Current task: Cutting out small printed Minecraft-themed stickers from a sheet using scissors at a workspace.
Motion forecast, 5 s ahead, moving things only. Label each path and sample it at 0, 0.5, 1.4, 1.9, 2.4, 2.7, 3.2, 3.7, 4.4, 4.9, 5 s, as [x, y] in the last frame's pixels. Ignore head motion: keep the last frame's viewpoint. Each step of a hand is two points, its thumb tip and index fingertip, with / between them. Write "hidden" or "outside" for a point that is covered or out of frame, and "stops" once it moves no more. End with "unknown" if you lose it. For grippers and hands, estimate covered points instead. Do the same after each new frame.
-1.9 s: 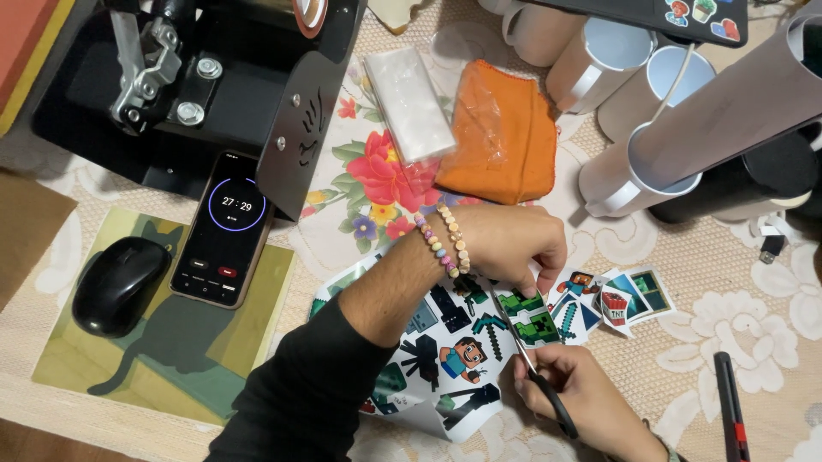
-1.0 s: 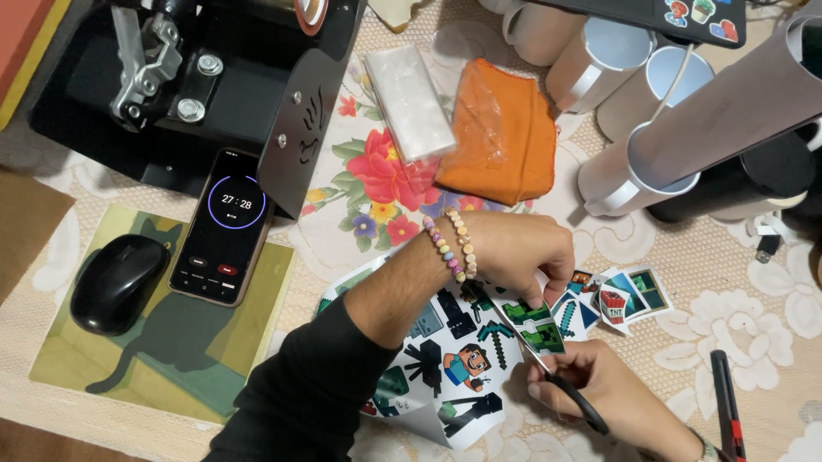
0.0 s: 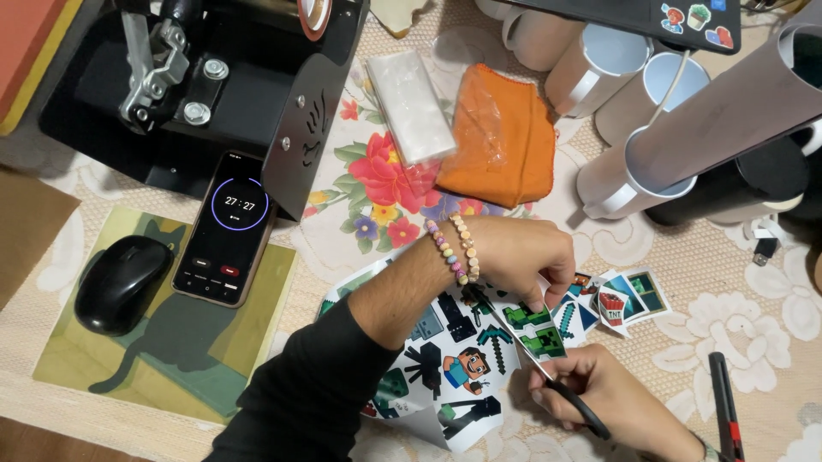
black-handled scissors: [542, 371] [531, 373] [534, 421] [543, 413] [540, 414] [540, 413] [524, 416] [521, 413] [538, 415] stops
Minecraft sticker sheet: [443, 358] [442, 350] [453, 376] [455, 377] [456, 377] [459, 375] [456, 379] [455, 383] [453, 388] stops
left hand: [535, 310]/[540, 308] [494, 259]/[479, 262] [479, 327]/[533, 320] [478, 330]/[536, 326] [479, 327]/[536, 325] [481, 328]/[536, 324] [475, 333]/[538, 330] [475, 336]/[540, 331] stops
right hand: [531, 393]/[537, 402] [522, 397]/[526, 404] [545, 436]/[542, 423] [524, 443]/[566, 451] [528, 436]/[566, 438] [524, 436]/[580, 437] [522, 424]/[541, 416] [536, 422]/[545, 416] [526, 427]/[540, 446] [527, 435]/[539, 448] [525, 438]/[535, 448]

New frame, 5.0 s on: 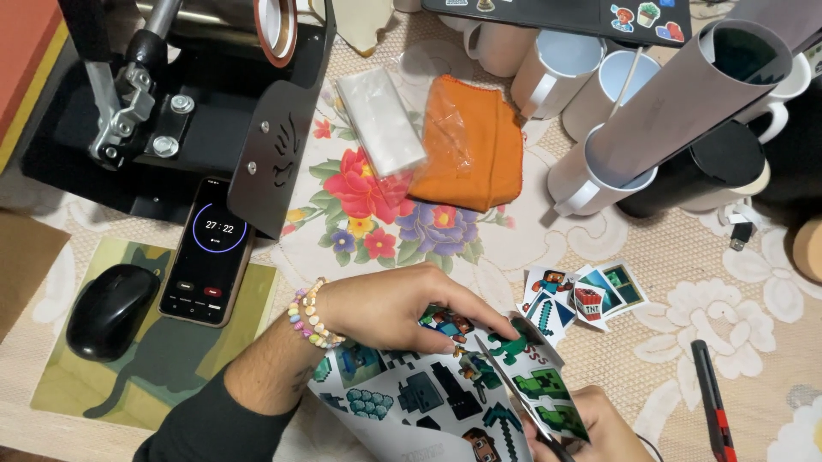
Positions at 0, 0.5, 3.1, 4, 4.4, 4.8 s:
black-handled scissors: [529, 413] [529, 412] [528, 423] [524, 419] [541, 400] [610, 349]
Minecraft sticker sheet: [434, 393] [431, 394] [408, 405] [417, 399] [426, 373] [423, 335]
creeper sticker with red SSS lettering: hidden hidden hidden hidden [486, 284] [459, 250]
green creeper sticker: hidden hidden hidden hidden [524, 310] [502, 288]
green creeper sticker: hidden hidden hidden hidden [557, 329] [540, 320]
left hand: [454, 345]/[515, 337] [452, 348]/[514, 336] [458, 358]/[513, 370] [465, 353]/[512, 356] [431, 300]/[474, 286] [449, 252]/[440, 239]
right hand: [518, 438]/[529, 447] [520, 440]/[525, 432] [549, 391]/[531, 389] [561, 370]/[509, 384] [502, 412]/[495, 386] [571, 358]/[580, 355]

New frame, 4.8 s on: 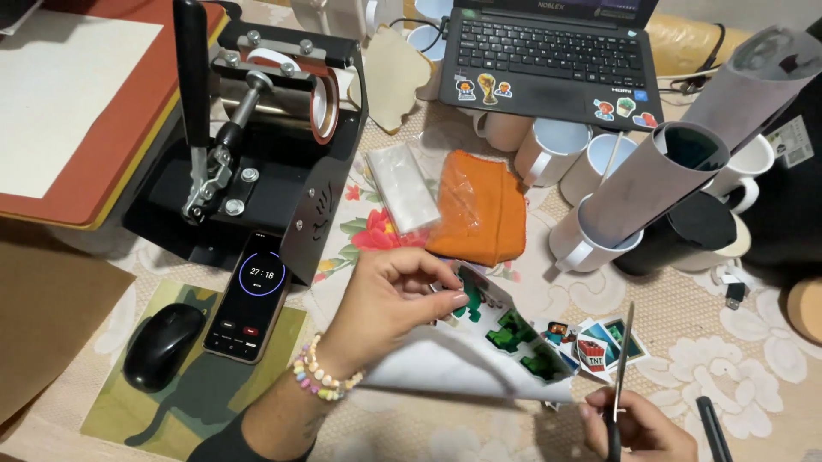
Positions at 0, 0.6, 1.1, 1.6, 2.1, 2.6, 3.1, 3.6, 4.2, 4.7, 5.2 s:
black-handled scissors: [616, 400] [643, 363] [698, 377] [559, 408] [562, 412] [565, 399] [566, 396] [573, 395] [578, 414] [566, 407] [560, 399]
Minecraft sticker sheet: [443, 366] [436, 461] stops
creeper sticker with red SSS lettering: [473, 298] [568, 413] [612, 406] hidden hidden [606, 391] [614, 369] [621, 368] [619, 417] hidden [624, 425]
green creeper sticker: [510, 331] [499, 401] [526, 342] [527, 354] [525, 360] [530, 358] [534, 362] [537, 363] [538, 374] [531, 373] [531, 372]
green creeper sticker: [543, 361] [465, 429] [469, 343] [468, 355] [464, 358] [470, 368] [474, 373] [475, 371] [478, 371] [472, 367] [473, 365]
left hand: [465, 299]/[457, 288] [523, 376]/[508, 278] [542, 353]/[529, 368] [540, 358]/[534, 373] [539, 366]/[523, 383] [539, 365]/[538, 377] [541, 367]/[557, 341] [546, 367]/[561, 347] [548, 386]/[558, 362] [545, 384]/[553, 373] [546, 384]/[549, 378]
right hand: [581, 409]/[588, 406] [567, 371]/[604, 374] [618, 382]/[651, 374] [506, 440]/[523, 425] [508, 461]/[534, 450] [511, 431]/[523, 410] [515, 428]/[528, 399] [521, 430]/[553, 405] [541, 461]/[554, 454] [546, 450]/[546, 455] [527, 426]/[533, 455]

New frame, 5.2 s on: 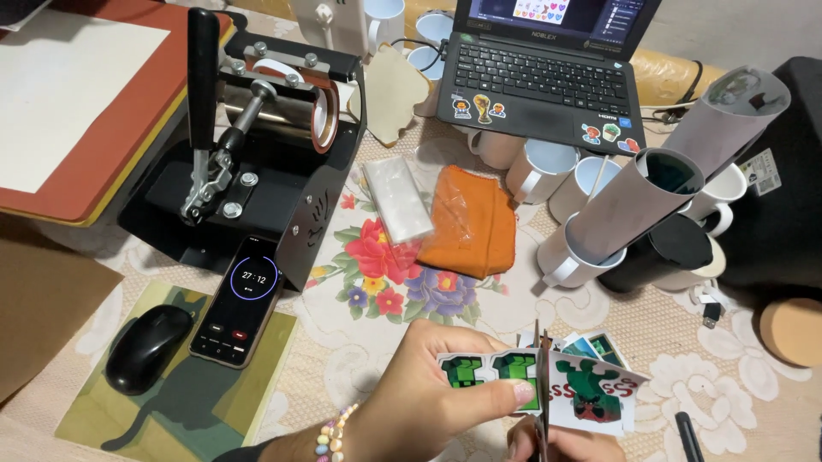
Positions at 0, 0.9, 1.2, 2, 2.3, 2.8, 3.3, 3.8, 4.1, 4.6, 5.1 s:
black-handled scissors: [543, 411] [495, 419] [498, 421] [606, 365] [583, 368] [613, 365] [531, 408] [527, 404] stops
creeper sticker with red SSS lettering: [591, 390] [506, 369] [507, 358] [572, 378] stops
green creeper sticker: [516, 379] [460, 382] [456, 374] [504, 360] [535, 347] [552, 368] [543, 353] [555, 361] [561, 365] stops
green creeper sticker: [461, 371] [428, 395] [426, 385] [487, 383] [507, 319] [509, 351] [495, 347] [506, 355] [511, 358] stops
left hand: [530, 390]/[533, 385] [463, 358]/[504, 349] [455, 346]/[498, 333] [488, 344]/[516, 309] [497, 326]/[495, 297] [515, 345]/[507, 349] [499, 342]/[495, 350] [509, 347]/[503, 354] [513, 352]/[503, 359] stops
right hand: [511, 437]/outside [476, 444]/[488, 451] [479, 441]/[489, 447] [574, 371]/[591, 369] [533, 383]/[563, 385] [555, 374]/[583, 379] [488, 451]/[509, 422] [473, 442]/[499, 444] [480, 437]/[503, 448] [481, 434]/[507, 453] [479, 427]/[504, 450]

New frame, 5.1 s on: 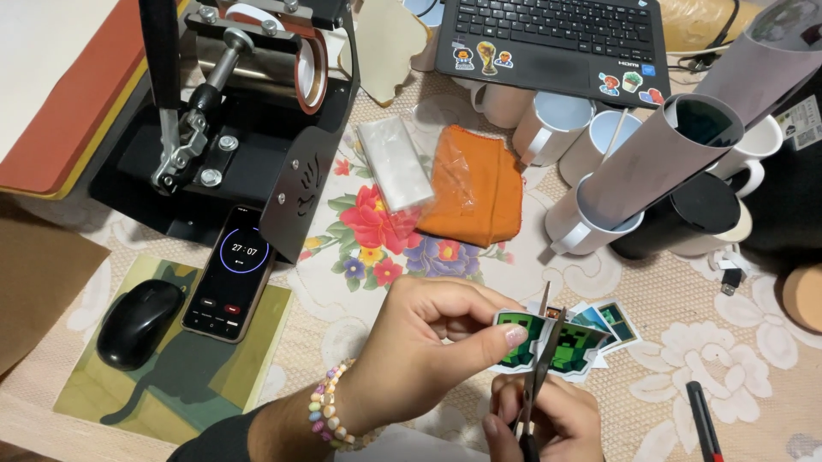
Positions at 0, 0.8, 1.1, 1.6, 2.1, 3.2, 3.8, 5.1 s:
black-handled scissors: [534, 380] [532, 372] [532, 371] [530, 398] [544, 409] [537, 452] [594, 403] [566, 423]
Minecraft sticker sheet: [417, 448] [417, 448] [417, 448] [417, 448] [417, 448] outside [473, 385] [465, 383]
green creeper sticker: [574, 346] [571, 342] [566, 335] [521, 339] [535, 326] [546, 324] stops
green creeper sticker: [516, 339] [515, 336] [515, 334] [487, 359] [484, 358] [522, 325] stops
left hand: [518, 335]/[507, 342] [517, 332]/[504, 337] [517, 329]/[502, 337] [484, 353]/[522, 347] [484, 336]/[526, 321] [324, 426]/[331, 418] [384, 367]/[402, 333] [419, 380]/[457, 294]
right hand: [482, 407]/[508, 429] [480, 398]/[506, 422] [480, 396]/[505, 417] [509, 427]/[526, 429] [525, 445]/[543, 438] outside/[521, 457] [555, 407]/[571, 393] [527, 436]/[543, 418]

